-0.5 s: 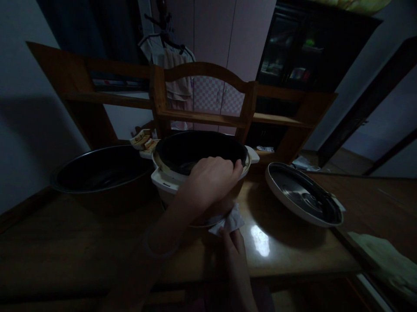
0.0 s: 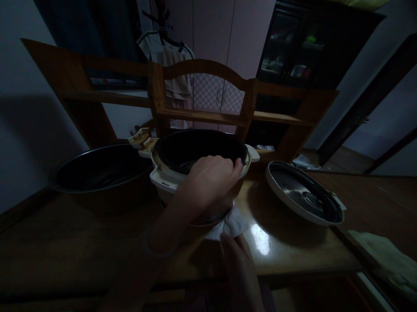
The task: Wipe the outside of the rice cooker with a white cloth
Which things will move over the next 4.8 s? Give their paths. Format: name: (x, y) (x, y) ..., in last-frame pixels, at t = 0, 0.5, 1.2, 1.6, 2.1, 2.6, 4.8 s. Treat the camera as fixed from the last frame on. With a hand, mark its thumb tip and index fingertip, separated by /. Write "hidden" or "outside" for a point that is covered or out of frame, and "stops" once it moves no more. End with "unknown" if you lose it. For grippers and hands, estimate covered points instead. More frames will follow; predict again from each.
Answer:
white cloth: (230, 224) (235, 228) (243, 233) (244, 235) (244, 237) (246, 235) (249, 191)

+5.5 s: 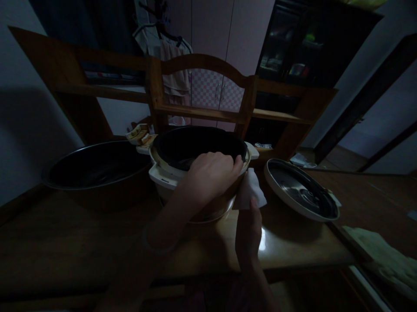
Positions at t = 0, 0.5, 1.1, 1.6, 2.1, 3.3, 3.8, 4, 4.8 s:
white cloth: (250, 191) (250, 191) (254, 182) (254, 179) (253, 181) (252, 183) (248, 188) (241, 197) (255, 202)
right hand: (251, 201)/(248, 193) (231, 197)/(235, 192) (243, 183)/(244, 175) (244, 180)/(243, 174) (244, 183)/(246, 174) (247, 180)/(247, 170) (243, 188)/(243, 180) (230, 200)/(238, 189) (265, 200)/(253, 191)

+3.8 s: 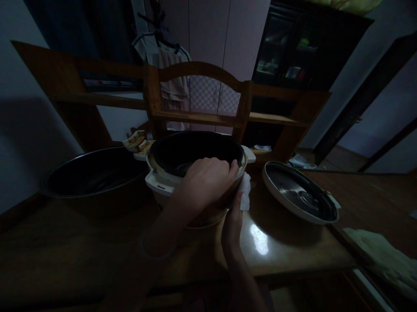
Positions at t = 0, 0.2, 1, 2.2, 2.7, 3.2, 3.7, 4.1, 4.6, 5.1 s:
white cloth: (245, 192) (239, 201) (253, 206) hidden (212, 217) (207, 222) (202, 230) (207, 230) (204, 234) (204, 237)
right hand: (240, 192)/(240, 184) (227, 204)/(236, 193) (262, 203)/(251, 195) unknown

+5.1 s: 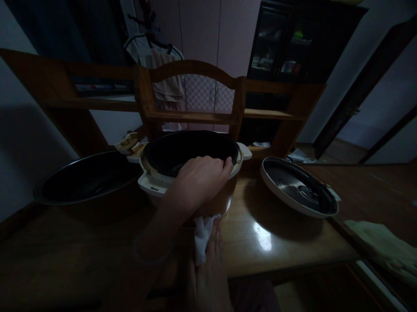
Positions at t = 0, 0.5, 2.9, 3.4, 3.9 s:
white cloth: (203, 237) (200, 239) hidden hidden (221, 227)

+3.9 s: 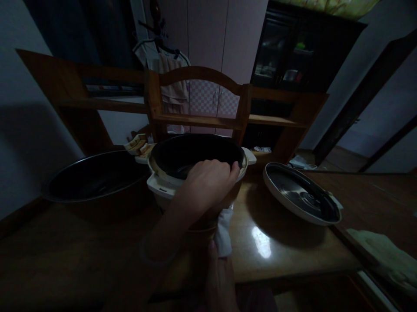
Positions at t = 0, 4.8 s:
white cloth: (224, 231) (213, 245)
right hand: (210, 249)/(209, 225) (199, 285)/(192, 260)

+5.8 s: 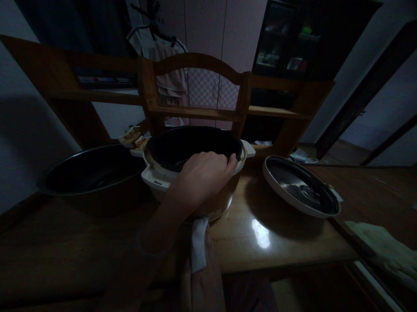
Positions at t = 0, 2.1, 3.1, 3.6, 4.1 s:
white cloth: (199, 244) (247, 225) (258, 221) (256, 226) (253, 231)
right hand: (188, 265)/(205, 229) (256, 236)/(254, 224) (271, 220)/(249, 209) unknown

